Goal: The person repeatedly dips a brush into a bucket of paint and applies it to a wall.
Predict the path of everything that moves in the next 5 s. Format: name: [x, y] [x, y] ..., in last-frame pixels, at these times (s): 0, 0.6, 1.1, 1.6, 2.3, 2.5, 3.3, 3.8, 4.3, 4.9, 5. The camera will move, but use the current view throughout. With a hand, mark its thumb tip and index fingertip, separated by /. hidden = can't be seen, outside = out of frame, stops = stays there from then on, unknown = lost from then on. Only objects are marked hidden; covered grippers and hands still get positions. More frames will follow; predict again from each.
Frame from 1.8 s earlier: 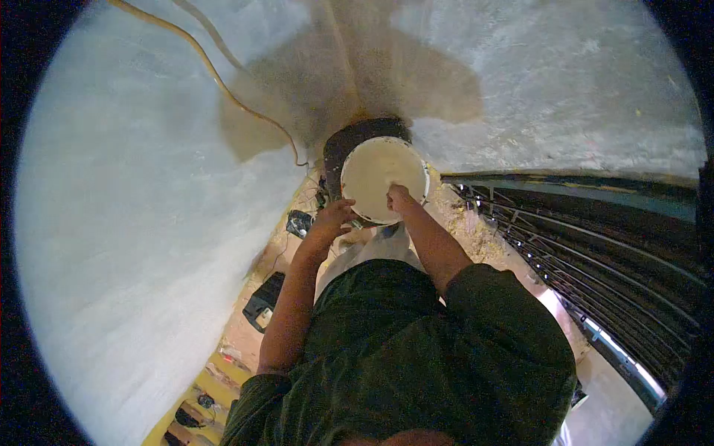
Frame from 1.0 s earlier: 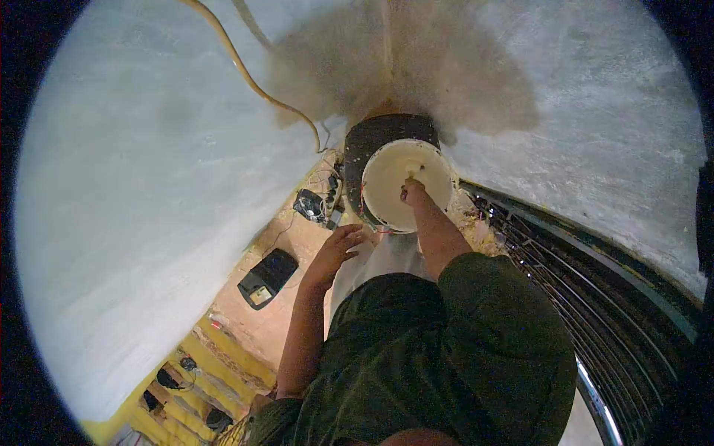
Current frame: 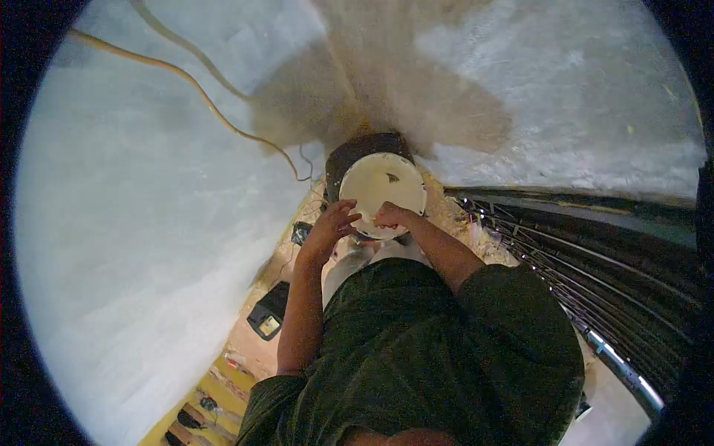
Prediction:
paintbrush with orange-tipped handle: [370, 220] [402, 164] [578, 228] hidden hidden hidden hidden hidden hidden hidden hidden
left hand: [349, 209]/[355, 204] [393, 205]/[394, 209] [529, 292]/[520, 252] unknown
right hand: [376, 228]/[385, 228] [406, 204]/[390, 204] [504, 324]/[488, 284] unknown

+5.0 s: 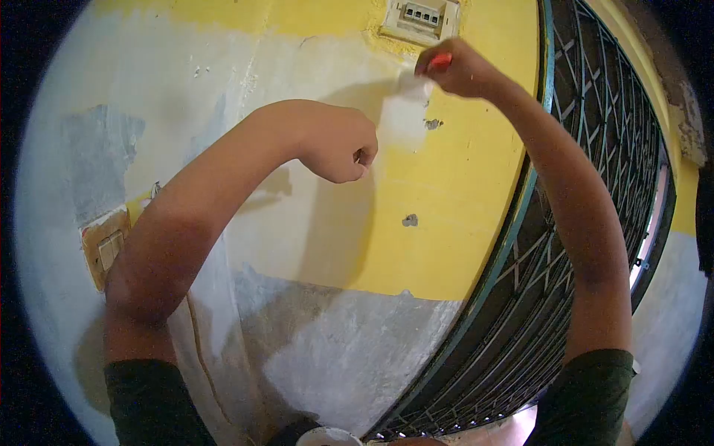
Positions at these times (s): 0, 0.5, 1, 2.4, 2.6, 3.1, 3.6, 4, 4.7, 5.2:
paintbrush with orange-tipped handle: [424, 74] [400, 131] [408, 61] [404, 146] [400, 211] [433, 60] [405, 214] [436, 66] [412, 182] [422, 103]
left hand: [356, 170]/[350, 166] [351, 174]/[344, 170] [349, 168]/[343, 165] [340, 175]/[329, 171] [346, 179]/[335, 175] [356, 200]/[344, 196] [359, 203]/[348, 200] [357, 211]/[347, 205] [361, 213]/[353, 207] [360, 208]/[359, 205]
right hand: [426, 73]/[421, 74] [414, 155]/[397, 145] [407, 56]/[403, 56] [416, 167]/[403, 159] [413, 221]/[405, 217] [443, 60]/[433, 60] [413, 222]/[406, 219] [441, 69]/[432, 66] [424, 184]/[414, 183] [433, 121]/[416, 114]

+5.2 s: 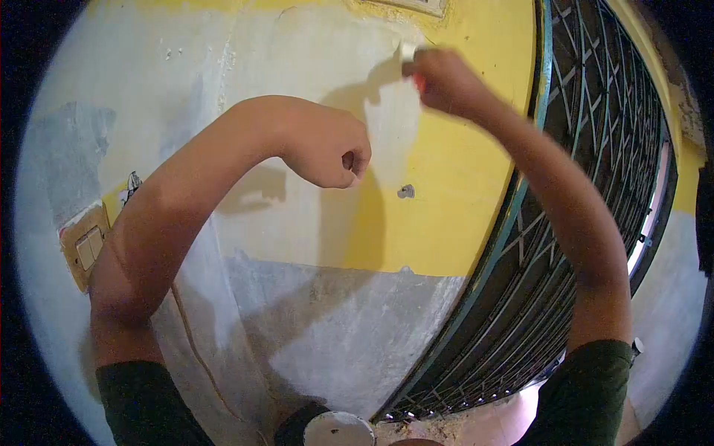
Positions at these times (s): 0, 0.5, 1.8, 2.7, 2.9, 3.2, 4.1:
paintbrush with orange-tipped handle: [412, 66] [410, 135] [386, 38] [364, 69] [366, 26] [352, 164] [332, 116]
left hand: [347, 179]/[346, 175] [348, 189]/[344, 185] [319, 180]/[300, 178] [279, 147]/[284, 144] [274, 147]/[279, 144] [276, 147]/[283, 146] [256, 146]/[269, 146]
right hand: [424, 84]/[406, 78] [422, 134]/[413, 136] [393, 37]/[382, 37] [371, 65]/[364, 66] [377, 39]/[368, 43] [367, 193]/[358, 187] [335, 147]/[331, 142]

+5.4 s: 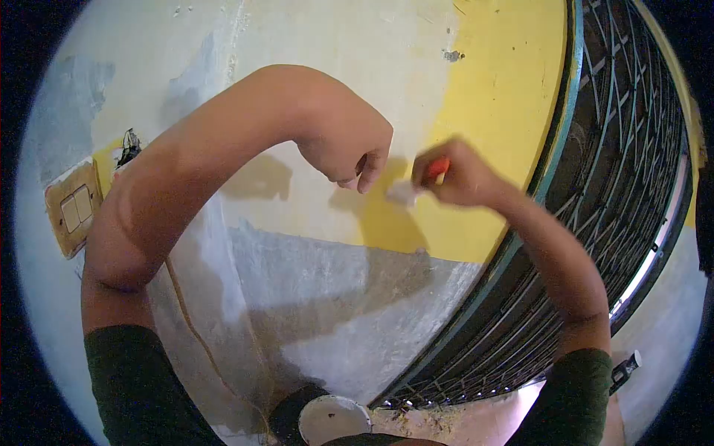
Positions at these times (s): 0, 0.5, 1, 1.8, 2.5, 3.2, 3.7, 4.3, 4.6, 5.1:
paintbrush with orange-tipped handle: [416, 183] [438, 80] [399, 243] [393, 237] [425, 280] [407, 282] [398, 194] [411, 258] [455, 246] [448, 344]
left hand: [350, 183]/[355, 183] [346, 188]/[350, 186] [347, 194]/[352, 193] [346, 219]/[349, 218] [418, 305]/[428, 309] [413, 288]/[417, 294] [405, 198]/[385, 195] [406, 260]/[407, 267] [450, 261]/[455, 263] [446, 360]/[447, 363]
right hand: [431, 185]/[424, 186] [453, 104]/[441, 101] [411, 272]/[401, 264] [389, 277]/[392, 269] [428, 308]/[430, 305] [444, 350]/[465, 316] [441, 351]/[452, 323] [441, 349]/[446, 326] [457, 349]/[461, 328] [450, 368]/[452, 355]

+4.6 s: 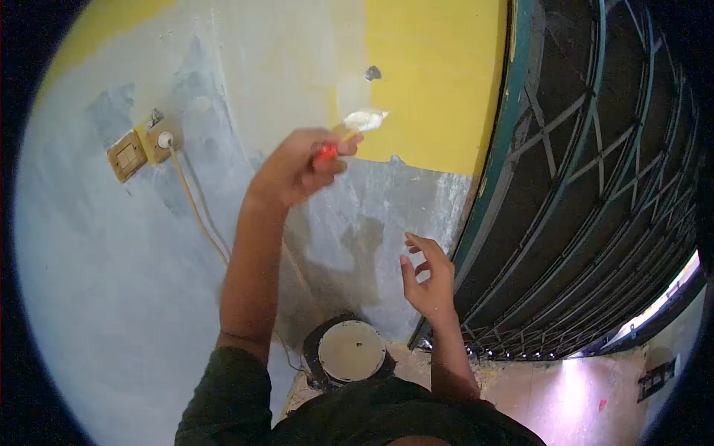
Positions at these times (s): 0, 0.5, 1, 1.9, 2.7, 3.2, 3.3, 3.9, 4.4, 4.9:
paintbrush with orange-tipped handle: [349, 130] [380, 246] [377, 269] [336, 25] [328, 95] outside outside [339, 107] [297, 67] [303, 137]
left hand: [341, 143]/[358, 148] [376, 263]/[384, 271] [352, 284]/[346, 263] [270, 201]/[298, 194] [283, 176]/[291, 163] [270, 174]/[280, 159] [271, 177]/[276, 161] [289, 181]/[297, 167] [302, 206]/[309, 195] [285, 229]/[293, 218]
right hand: [405, 260]/[409, 235] [385, 277]/[372, 255] [378, 276]/[380, 265] [331, 29]/[335, 24] [339, 89]/[331, 91] outside outside [349, 132]/[338, 130] [306, 73]/[298, 75] [299, 157]/[295, 157]

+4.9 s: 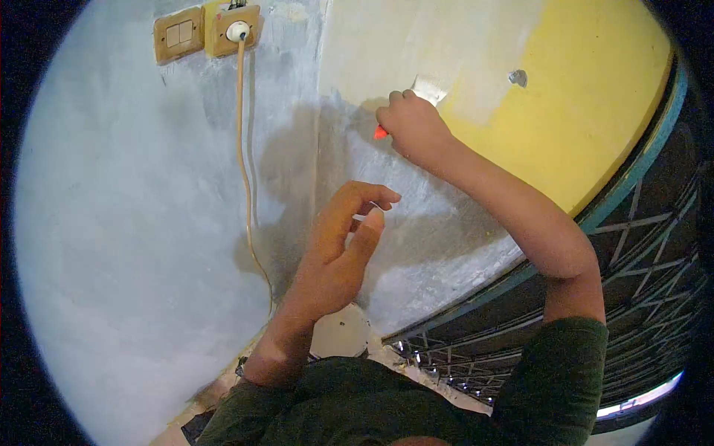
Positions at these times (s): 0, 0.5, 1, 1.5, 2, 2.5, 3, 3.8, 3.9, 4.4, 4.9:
paintbrush with orange-tipped handle: [413, 103] [340, 250] [342, 331] [338, 330] [340, 332] [326, 339] [322, 327] [333, 288] [334, 279] [378, 192] [444, 98]
left hand: [381, 217]/[392, 204] [310, 271]/[318, 268] [314, 314]/[313, 312] [316, 332]/[316, 331] [315, 334]/[316, 334] [310, 346]/[310, 345] [314, 348]/[315, 346] [326, 317]/[324, 314] [333, 299]/[337, 298] [381, 200]/[390, 216] [444, 102]/[440, 125]
right hand: [398, 122]/[393, 120] [336, 248]/[346, 247] [340, 325]/[342, 328] [338, 326]/[336, 327] [338, 329]/[337, 334] [325, 340]/[326, 343] [318, 328]/[322, 331] [338, 317]/[337, 300] [331, 308]/[336, 291] [430, 233]/[433, 198] [507, 207]/[510, 186]

